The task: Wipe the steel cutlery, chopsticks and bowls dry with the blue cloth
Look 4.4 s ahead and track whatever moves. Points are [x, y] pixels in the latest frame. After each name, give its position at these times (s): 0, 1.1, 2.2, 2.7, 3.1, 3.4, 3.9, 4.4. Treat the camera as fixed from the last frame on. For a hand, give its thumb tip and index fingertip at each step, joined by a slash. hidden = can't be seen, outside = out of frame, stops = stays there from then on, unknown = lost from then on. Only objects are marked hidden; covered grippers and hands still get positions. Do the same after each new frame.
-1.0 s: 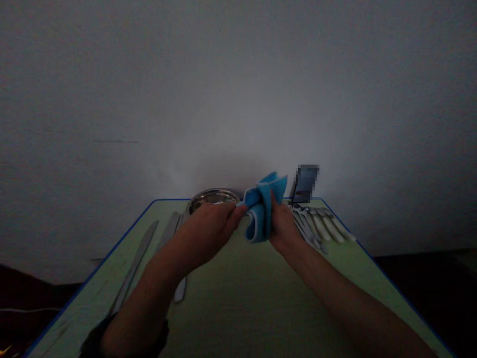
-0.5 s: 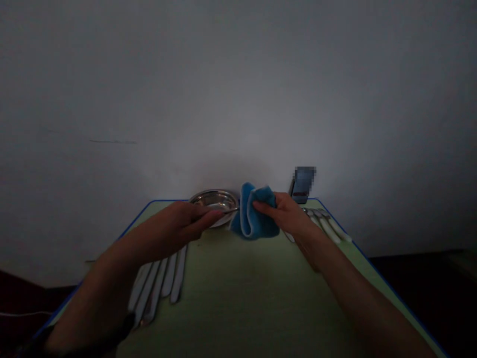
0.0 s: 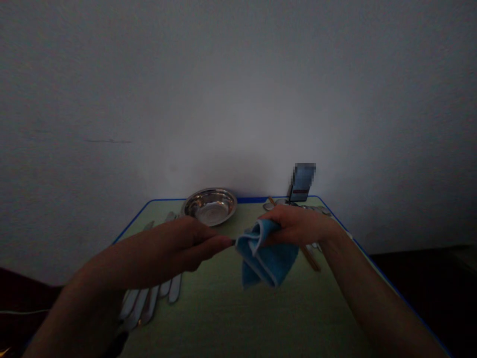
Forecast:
blue cloth: [265, 255] [280, 201] [248, 243] [256, 261] [248, 248] [241, 265] stops
steel spoon: [230, 242] [218, 215] [209, 193] [255, 216] [281, 229] [286, 221] [284, 221] [282, 222]
left hand: [226, 247]/[204, 267] [197, 215]/[175, 236] [199, 196]/[184, 221] [248, 249]/[251, 252] [278, 246]/[271, 245] [262, 244]/[258, 242] stops
right hand: [264, 250]/[266, 249] [283, 183]/[274, 182] [247, 215]/[245, 226] [265, 221]/[263, 226] [279, 210]/[274, 220] [281, 210]/[281, 221] [278, 212]/[280, 218] [278, 215]/[282, 218]

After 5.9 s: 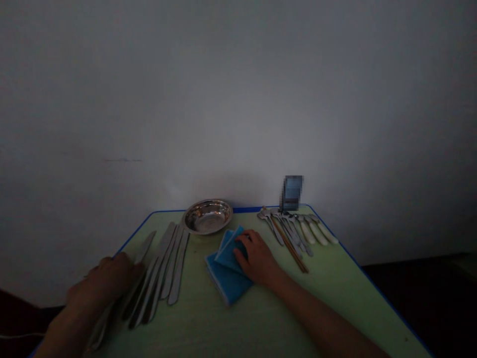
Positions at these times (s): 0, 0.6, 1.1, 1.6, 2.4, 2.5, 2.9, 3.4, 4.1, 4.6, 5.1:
blue cloth: [231, 266] [231, 266] [232, 264] [242, 249] [247, 259] [246, 260] [243, 257] [235, 252] [244, 239] stops
steel table knife: [130, 280] [129, 280] [151, 261] [216, 277] [222, 278] [224, 277] [223, 277] [225, 281] [231, 266] [233, 267] [230, 263]
right hand: [236, 250]/[235, 241] [232, 256]/[235, 233] [230, 263]/[235, 245] [259, 228]/[257, 231] [249, 235]/[238, 243] [249, 236]/[239, 243] [251, 236]/[239, 242] [246, 237]/[240, 242] [259, 224]/[251, 228] [258, 225]/[254, 225] [258, 234]/[257, 232]

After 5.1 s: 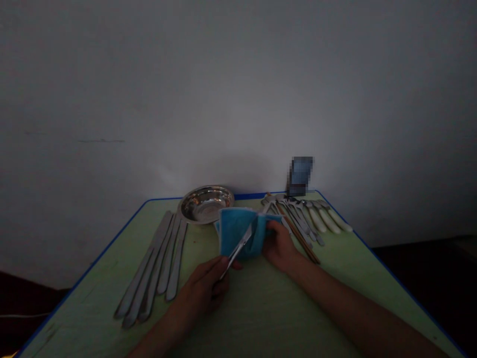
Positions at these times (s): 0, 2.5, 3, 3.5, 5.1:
steel table knife: [233, 258] [236, 254] [224, 254] [226, 255] [236, 244]
left hand: [232, 257]/[238, 269] [235, 263]/[239, 265] [228, 267]/[226, 253] [232, 266]/[229, 260] [233, 258]/[232, 272]
right hand: [264, 224]/[263, 222] [253, 234]/[248, 238] unknown

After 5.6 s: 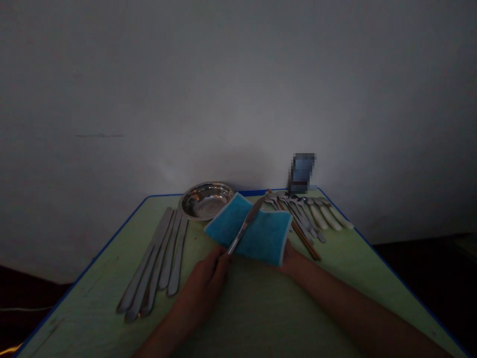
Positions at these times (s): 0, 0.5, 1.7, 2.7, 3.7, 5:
steel table knife: [236, 244] [236, 254] stops

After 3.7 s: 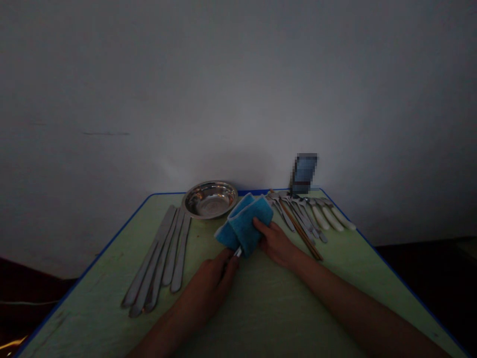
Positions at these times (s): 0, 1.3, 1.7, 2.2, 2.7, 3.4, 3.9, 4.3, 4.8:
blue cloth: [245, 225] [250, 219] [247, 222] [261, 213] [268, 211] [259, 210] [262, 209] [253, 213] [265, 209]
steel table knife: [238, 253] [239, 251] [239, 250] [242, 248] [259, 251] [244, 234] [242, 237] [240, 239] [247, 243]
left hand: [239, 259]/[240, 269] [239, 259]/[238, 271] [238, 258]/[238, 269] [238, 259]/[240, 261] [248, 303]/[260, 291] [233, 249]/[236, 252] [233, 257]/[232, 244] [233, 255]/[231, 247] [230, 265]/[219, 287]
right hand: [253, 218]/[248, 219] [257, 213]/[251, 213] [254, 219]/[249, 216] [271, 207]/[267, 206] [271, 208]/[268, 204] [271, 205]/[261, 204] [267, 208]/[261, 205] [262, 210]/[255, 208] [272, 206]/[267, 201]

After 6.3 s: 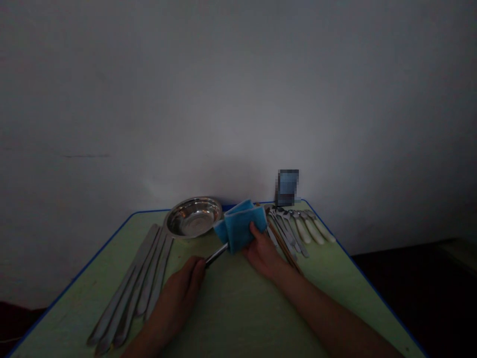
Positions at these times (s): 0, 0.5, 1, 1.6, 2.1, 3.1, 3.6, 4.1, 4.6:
blue cloth: [240, 226] [246, 221] [236, 231] [253, 222] [243, 227] [246, 229] [234, 239] [233, 240] [237, 233]
steel table knife: [223, 250] [232, 246] [227, 256] [232, 255] [233, 257] [234, 258] stops
left hand: [207, 263]/[208, 271] [207, 268]/[214, 264] [215, 284]/[222, 275] [215, 282]/[217, 259] [218, 291]/[231, 279] [213, 292]/[219, 285] [218, 291]/[218, 285] [218, 290]/[212, 293] [216, 292]/[211, 295]
right hand: [249, 222]/[246, 218] [258, 214]/[257, 209] [246, 226]/[242, 223] [259, 217]/[251, 215] [251, 219]/[246, 216] [254, 219]/[247, 218] [242, 228]/[236, 227] [242, 228]/[236, 226] [246, 223]/[241, 222]

